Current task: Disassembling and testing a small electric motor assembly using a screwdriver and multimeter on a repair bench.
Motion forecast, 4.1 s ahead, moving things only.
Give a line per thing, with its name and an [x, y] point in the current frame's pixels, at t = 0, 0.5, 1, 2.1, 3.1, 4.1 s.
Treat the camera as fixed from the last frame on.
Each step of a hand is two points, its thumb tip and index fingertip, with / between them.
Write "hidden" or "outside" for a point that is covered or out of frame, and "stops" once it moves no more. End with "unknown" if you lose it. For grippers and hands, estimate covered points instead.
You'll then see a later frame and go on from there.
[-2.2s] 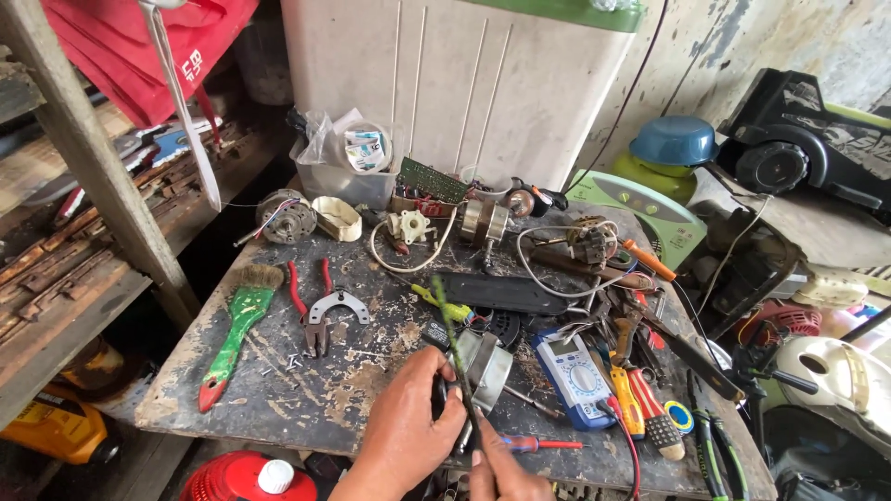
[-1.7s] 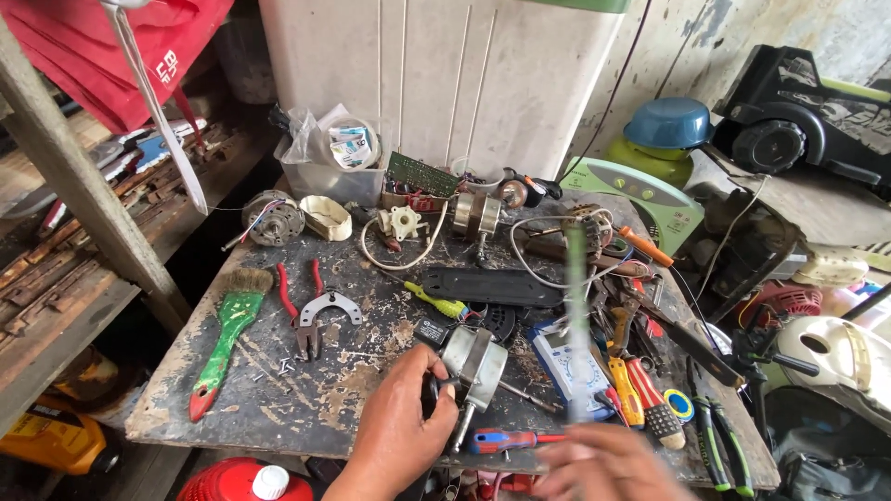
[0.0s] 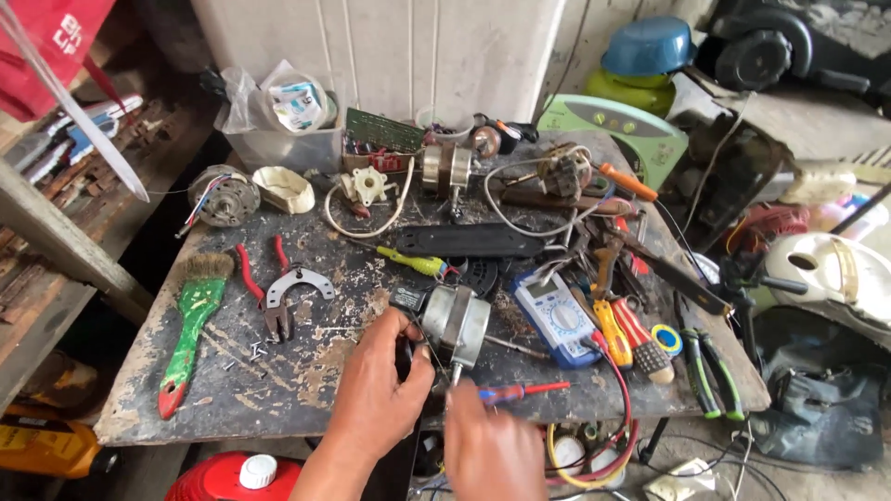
green hacksaw blade: [436, 362] hidden hidden [428, 337] [415, 315] [419, 332]
black plastic housing: [402, 404] [409, 384] [410, 375] [412, 379] [410, 362] [413, 372]

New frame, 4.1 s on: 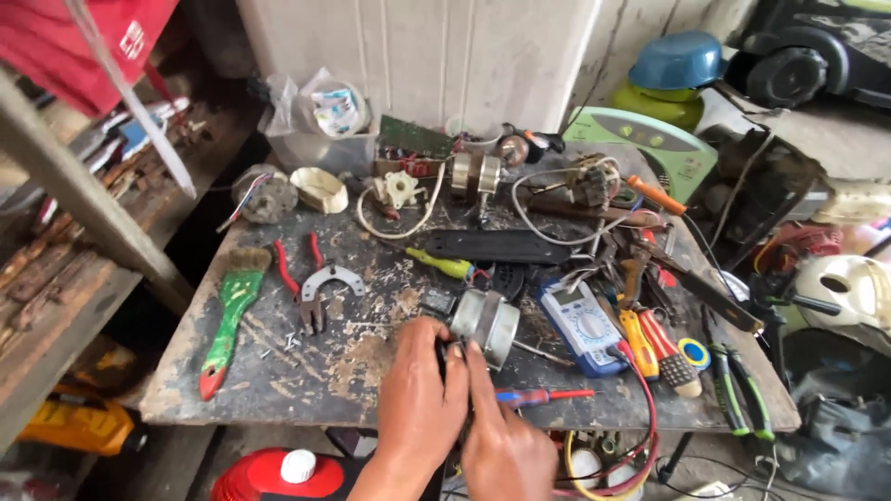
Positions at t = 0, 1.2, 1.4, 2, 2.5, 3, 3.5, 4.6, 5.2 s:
green hacksaw blade: [448, 331] [453, 338] [462, 362] [456, 342] [471, 367] [484, 297] [472, 320] [441, 325] [446, 318]
right hand: [492, 415]/[478, 353] [493, 423]/[477, 360] [502, 441]/[486, 381] [496, 431]/[482, 369] [509, 442]/[496, 390] [515, 432]/[517, 388] [498, 433]/[509, 385] [494, 442]/[490, 398] [496, 415]/[489, 378]

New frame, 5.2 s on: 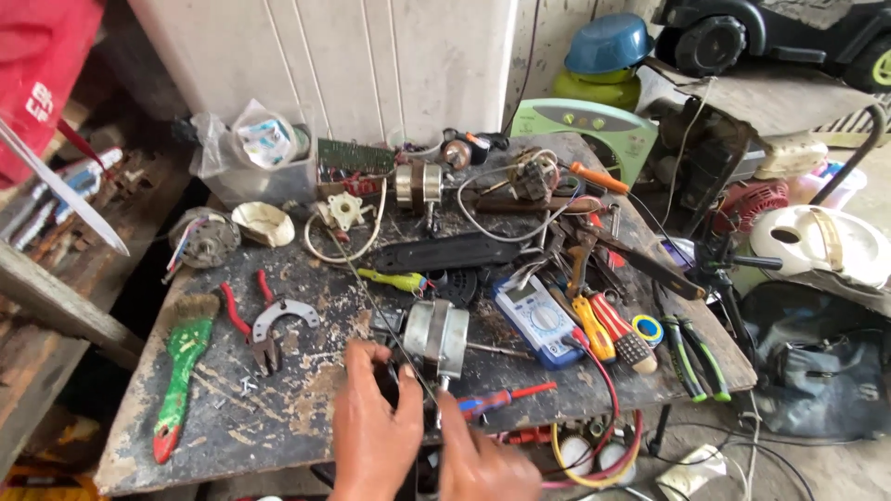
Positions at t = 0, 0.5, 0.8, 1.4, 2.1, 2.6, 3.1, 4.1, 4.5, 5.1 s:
green hacksaw blade: [397, 341] [409, 349] [416, 359] [426, 368] [428, 367] [408, 348] [409, 354] [410, 344] [416, 342] [459, 302]
black plastic housing: [388, 390] [409, 395] [410, 391] [403, 391] [407, 390] [393, 375] [394, 381] [398, 382] stops
left hand: [408, 371]/[390, 368] [422, 376]/[404, 370] [422, 375]/[404, 371] [421, 374]/[405, 369] [431, 392]/[387, 349] [419, 380]/[370, 340] [428, 386]/[383, 361] [423, 388]/[390, 372] [424, 382]/[391, 342] [422, 370]/[407, 351]
right hand: [459, 431]/[447, 394] [459, 425]/[449, 386] [469, 431]/[455, 394] [478, 452]/[462, 402] [464, 447]/[450, 383] [454, 431]/[435, 381] [465, 430]/[432, 382] [463, 430]/[430, 376] [437, 439]/[431, 386] [492, 391]/[481, 382]

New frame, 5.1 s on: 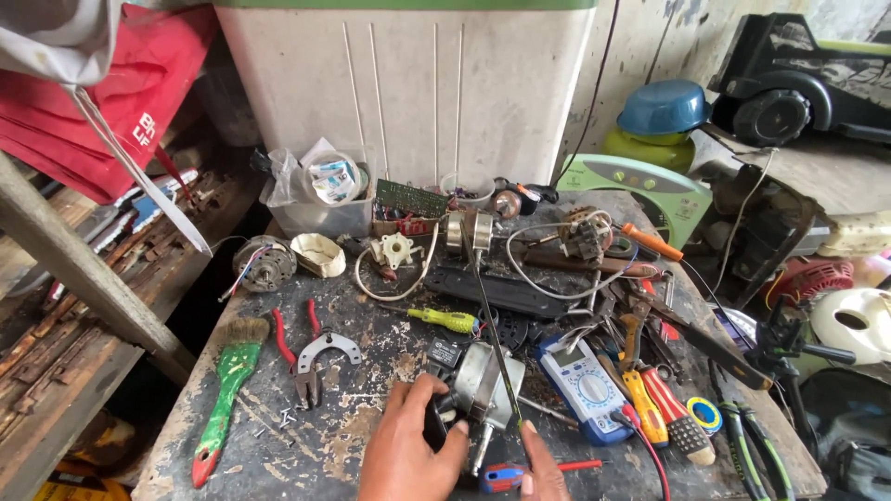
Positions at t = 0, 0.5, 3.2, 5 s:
green hacksaw blade: [498, 351] [475, 347] [452, 403] hidden
black plastic housing: [436, 424] [429, 408] [431, 440] [443, 458]
left hand: [462, 423]/[446, 399] [447, 387]/[440, 404] [447, 403]/[439, 405] [441, 392]/[437, 414]
right hand: [526, 451]/[514, 439] [515, 480]/[514, 433] [468, 485]/[465, 433] unknown

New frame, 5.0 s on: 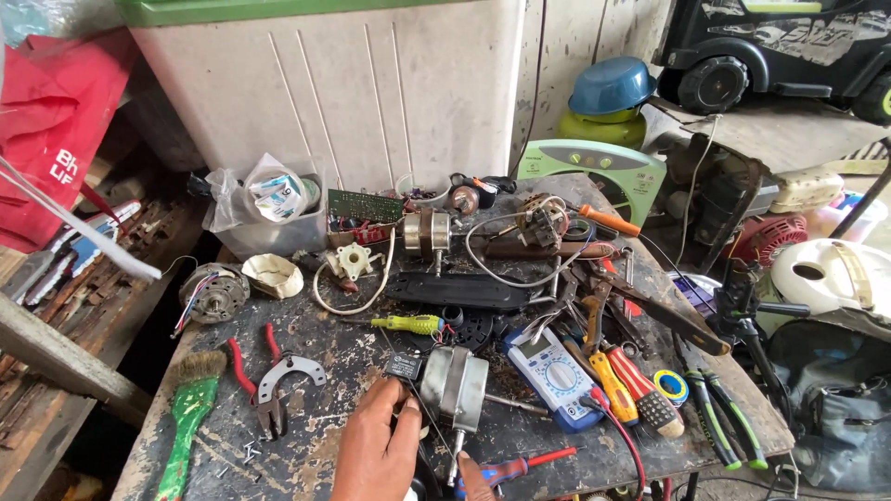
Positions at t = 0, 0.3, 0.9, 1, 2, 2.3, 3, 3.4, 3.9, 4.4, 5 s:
green hacksaw blade: hidden hidden hidden [416, 396] [404, 391] [417, 391] [436, 417] [417, 385] [432, 429] [409, 396] [410, 379]
black plastic housing: [418, 466] [409, 438] [410, 446] [423, 455] [422, 469] [425, 463] [414, 444] [411, 437] [422, 474] [412, 478] [416, 458]
left hand: [410, 400]/[408, 422] [422, 426]/[412, 420] [424, 423]/[421, 425] [429, 424]/[423, 426] [411, 420]/[410, 415] [428, 424]/[427, 424] [430, 422]/[423, 426] [427, 418]/[418, 420] [423, 417]/[417, 422] [415, 412]/[409, 418] [422, 417]/[413, 412]

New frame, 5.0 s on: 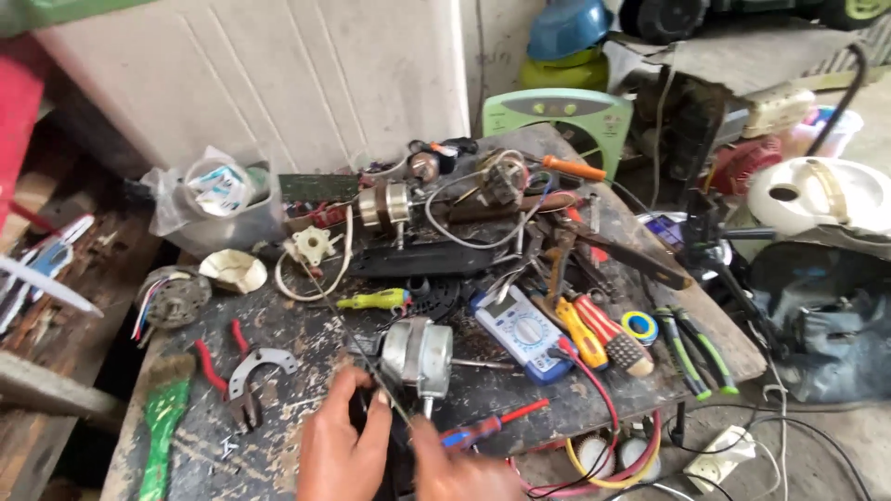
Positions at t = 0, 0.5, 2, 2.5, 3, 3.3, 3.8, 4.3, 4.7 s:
green hacksaw blade: [368, 362] [399, 409] [347, 430] [340, 414] [333, 399] [343, 410] [359, 430] [332, 393] [330, 394]
black plastic housing: [379, 438] [386, 451] [337, 461] [317, 439] [334, 467] outside outside outside outside
left hand: [380, 398]/[372, 394] [386, 400]/[384, 406] [331, 413]/[325, 424] [331, 419]/[327, 425] [322, 411]/[319, 414] [327, 412]/[323, 420] [314, 402]/[309, 420] [322, 401]/[321, 411] [317, 398]/[319, 408]
right hand: [427, 463]/[415, 419] [439, 459]/[421, 423] [428, 408]/[422, 390] unknown

